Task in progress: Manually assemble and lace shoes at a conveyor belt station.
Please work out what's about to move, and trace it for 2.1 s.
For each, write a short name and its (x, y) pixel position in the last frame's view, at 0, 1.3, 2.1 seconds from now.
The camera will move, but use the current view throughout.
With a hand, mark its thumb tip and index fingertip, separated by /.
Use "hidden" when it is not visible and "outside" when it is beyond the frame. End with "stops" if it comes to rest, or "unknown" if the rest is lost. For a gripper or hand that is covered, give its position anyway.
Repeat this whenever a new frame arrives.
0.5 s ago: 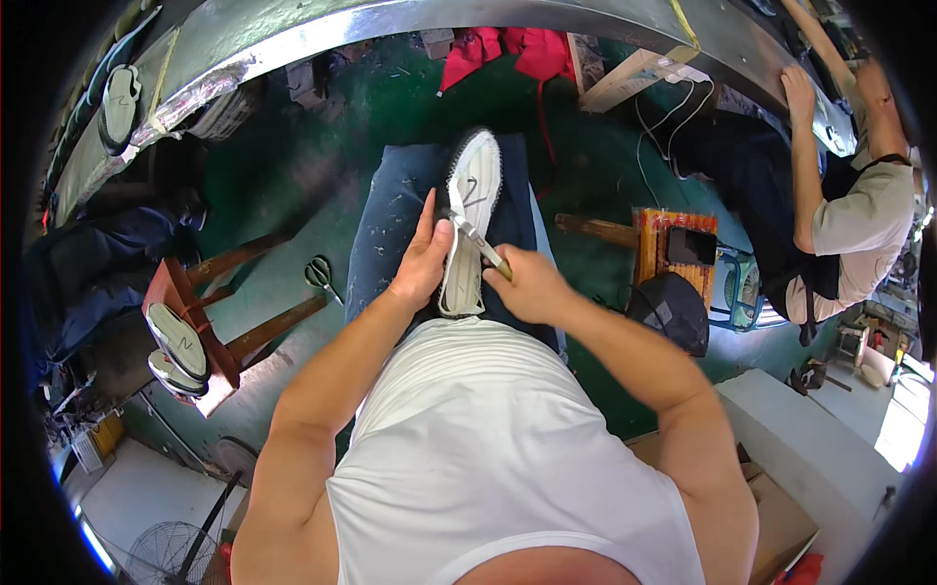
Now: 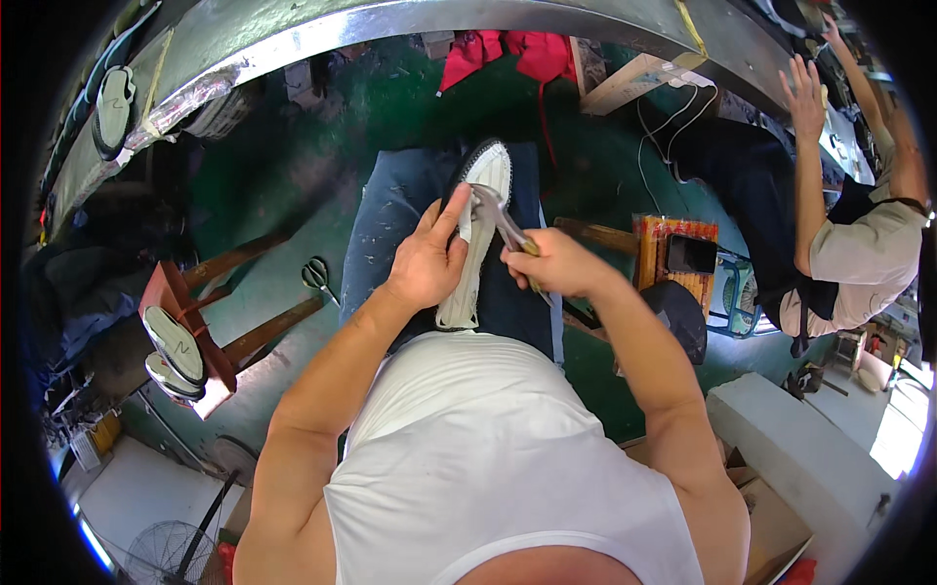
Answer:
black shoe with white sole: (474, 234) (395, 192) (102, 140)
metal lasting pliers: (511, 234) (542, 251) (546, 229)
left hand: (454, 241)/(457, 184) (356, 266)/(368, 190) (66, 174)/(60, 189)
right hand: (509, 255)/(517, 260) (543, 252)/(531, 267) (542, 221)/(528, 246)

